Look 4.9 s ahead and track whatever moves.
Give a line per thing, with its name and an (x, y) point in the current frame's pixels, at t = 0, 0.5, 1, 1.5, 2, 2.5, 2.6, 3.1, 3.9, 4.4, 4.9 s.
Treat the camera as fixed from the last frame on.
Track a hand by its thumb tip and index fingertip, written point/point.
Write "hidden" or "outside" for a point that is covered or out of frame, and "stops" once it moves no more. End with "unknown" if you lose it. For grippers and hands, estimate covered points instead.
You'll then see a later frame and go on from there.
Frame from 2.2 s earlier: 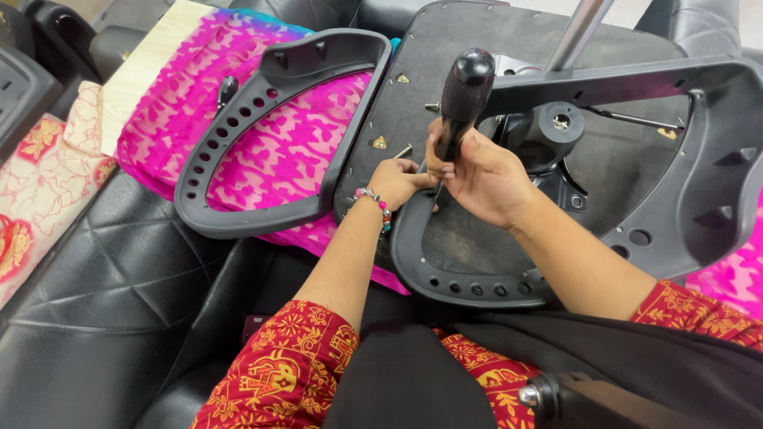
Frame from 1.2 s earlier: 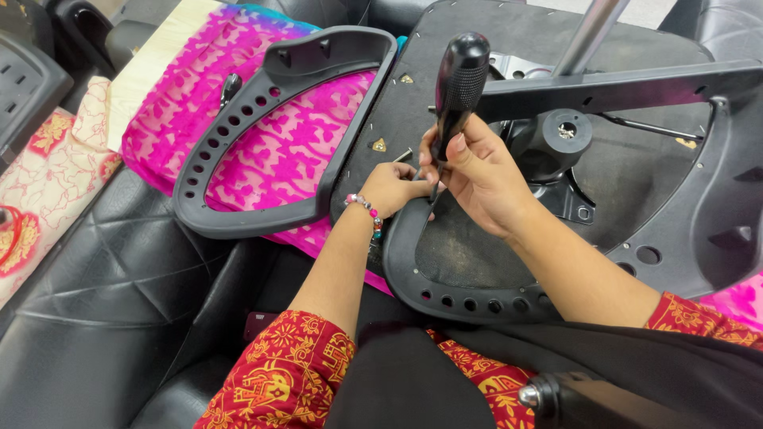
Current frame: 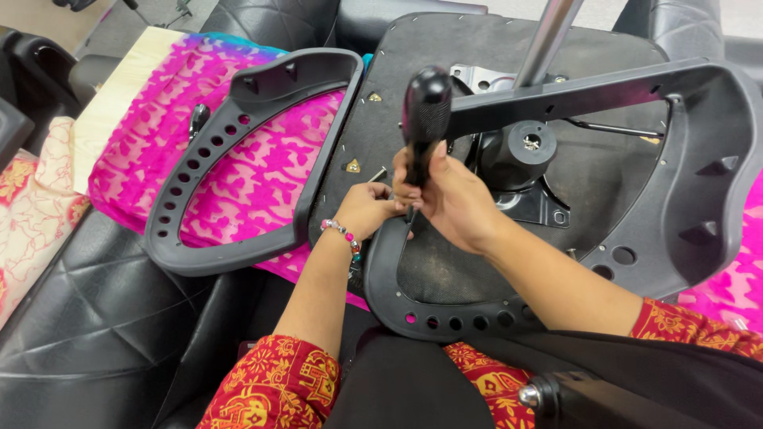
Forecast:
black-handled screwdriver: (422, 136) (421, 151) (438, 220) (404, 267) (342, 292) (382, 236) (366, 242) hidden (416, 284) (415, 283) (411, 307)
left hand: (405, 204)/(406, 204) (411, 201)/(407, 201) (412, 202)/(405, 203) (406, 197)/(406, 200) (407, 197)/(407, 202) (411, 203)/(405, 201) (410, 204)/(405, 200) (405, 198)/(408, 195) (416, 219)/(414, 198) (414, 216)/(409, 194) (415, 189)/(409, 197)
right hand: (445, 142)/(400, 174) (431, 149)/(392, 162) (445, 138)/(400, 169) (428, 144)/(385, 166) (411, 177)/(375, 170) (439, 155)/(410, 156) (437, 157)/(409, 160) (440, 165)/(397, 175) (442, 247)/(432, 232) (461, 240)/(431, 233) (428, 212)/(425, 199)

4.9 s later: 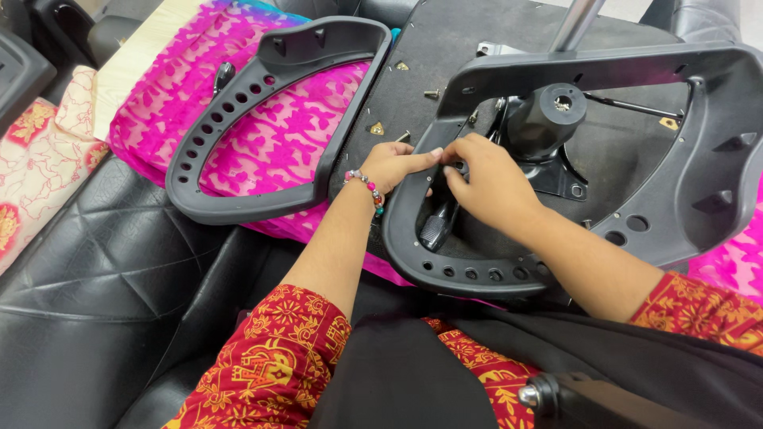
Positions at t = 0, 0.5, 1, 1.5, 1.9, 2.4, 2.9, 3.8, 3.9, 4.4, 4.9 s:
right hand: (451, 174)/(449, 162) (430, 181)/(440, 176) (431, 181)/(439, 175) (433, 181)/(438, 175) (427, 179)/(439, 174) (430, 184)/(437, 174) (449, 168)/(447, 155) (579, 100)/(585, 95) (577, 104)/(582, 95) (574, 102)/(575, 95) (576, 104)/(576, 94)

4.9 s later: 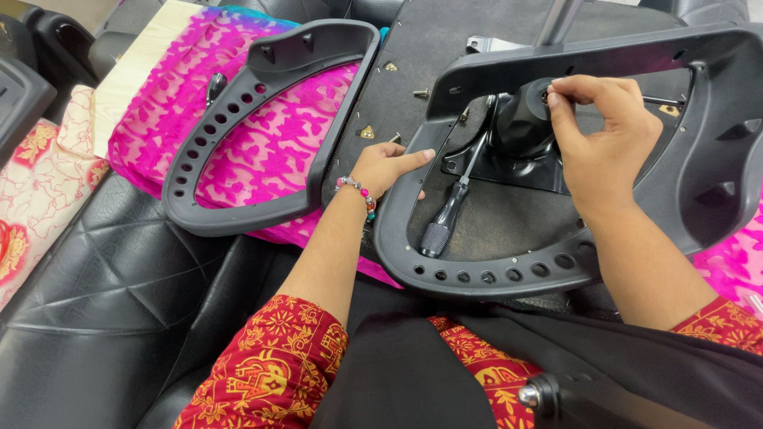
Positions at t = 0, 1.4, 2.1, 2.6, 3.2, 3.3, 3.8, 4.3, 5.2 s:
black plastic loop armrest with holes: (573, 62) (574, 65) (570, 63) (571, 64) (571, 63) (572, 63) (571, 63) (571, 62) (601, 69)
left hand: (430, 153)/(418, 162) (431, 154)/(418, 162) (430, 154)/(417, 163) (430, 154)/(417, 162) (430, 153)/(417, 162) (431, 154)/(417, 162) (429, 153)/(416, 163) (423, 144)/(417, 159) (377, 142)/(401, 154)
right hand: (559, 99)/(557, 89) (532, 138)/(542, 98) (550, 133)/(546, 100) (563, 126)/(547, 105) (570, 135)/(554, 120) (561, 134)/(557, 124) (503, 172)/(494, 159) (431, 203)/(443, 198) (398, 171)/(401, 182)

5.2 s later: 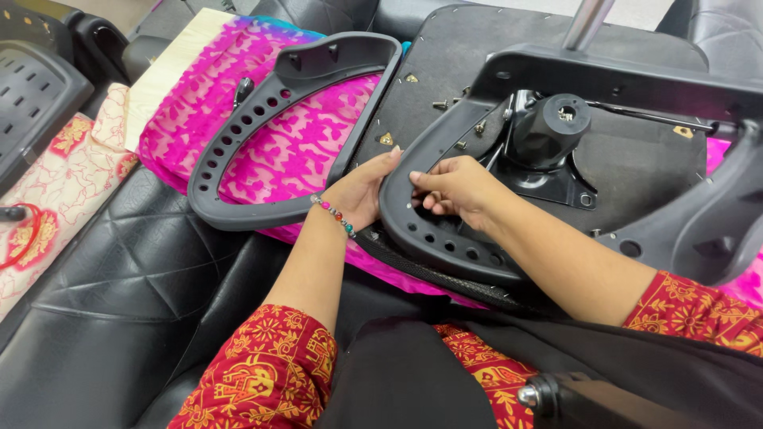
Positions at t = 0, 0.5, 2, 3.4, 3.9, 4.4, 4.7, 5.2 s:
black-handled screwdriver: hidden hidden (429, 181) (472, 104) (457, 97) (442, 104) (419, 90) (394, 84)
black plastic loop armrest with holes: (619, 83) (636, 119) (604, 109) (606, 112) (613, 108) (618, 114) (620, 111) (610, 108)
left hand: (396, 146)/(418, 159) (408, 167)/(416, 158) (386, 149)/(388, 152) (378, 128)/(381, 139) (349, 119)/(373, 135) (342, 122)/(367, 146) (342, 123)/(364, 146) (344, 130)/(364, 149)
right hand: (414, 175)/(416, 187) (422, 152)/(421, 167) (457, 179)/(446, 164) (444, 135)/(454, 111) (436, 112)/(447, 90) (428, 114)/(439, 93) (406, 101)/(414, 84) (399, 94)/(385, 75)

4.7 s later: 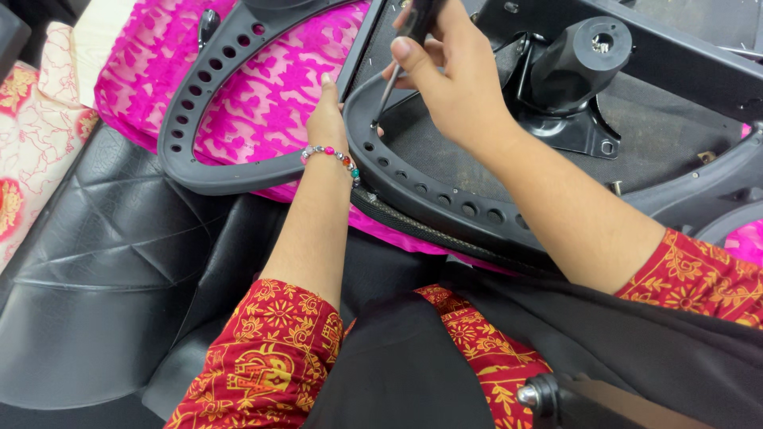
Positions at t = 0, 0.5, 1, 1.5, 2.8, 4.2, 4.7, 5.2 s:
black-handled screwdriver: (414, 31) (382, 23) (384, 21) (386, 19) (376, 19) (365, 20) (369, 18) (400, 15)
left hand: (325, 75)/(352, 102) (328, 83)/(352, 105) (334, 87)/(353, 112) (339, 87)/(352, 114) stops
right hand: (397, 46)/(408, 23) (389, 37)/(371, 11) (429, 13)/(366, 42) (410, 10)/(364, 44) (420, 4)/(361, 35) (400, 7)/(349, 53) (399, 9)/(340, 40) (428, 0)/(374, 33)

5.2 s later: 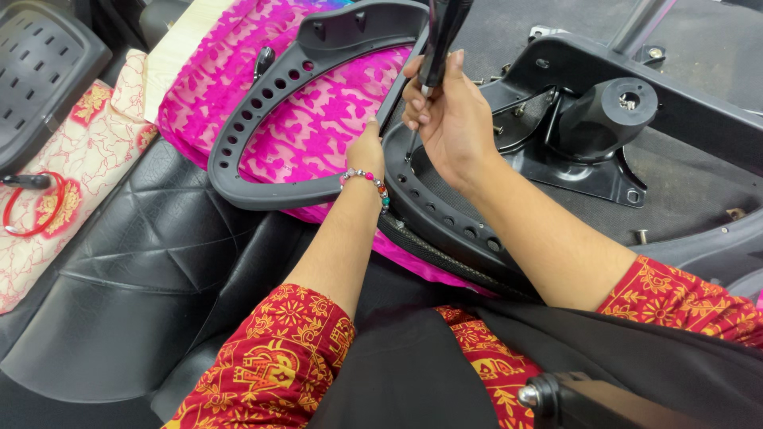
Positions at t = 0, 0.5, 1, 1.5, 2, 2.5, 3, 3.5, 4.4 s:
black-handled screwdriver: (435, 60) (419, 61) (416, 71) (414, 68) (403, 64) (399, 66) (430, 66) (500, 59) (554, 136)
left hand: (373, 118)/(382, 142) (370, 117)/(380, 142) (371, 117)/(379, 139) (371, 118)/(380, 142) (371, 118)/(378, 140) (370, 117)/(376, 137) (370, 118)/(380, 139) (366, 109)/(375, 133) (393, 122)/(380, 104)
right hand: (461, 48)/(410, 73) (437, 63)/(404, 72) (444, 59)/(401, 96) (434, 62)/(400, 77) (421, 74)/(401, 82) (418, 78)/(398, 88) (471, 46)/(405, 81) (479, 68)/(470, 87) (520, 120)/(493, 118)

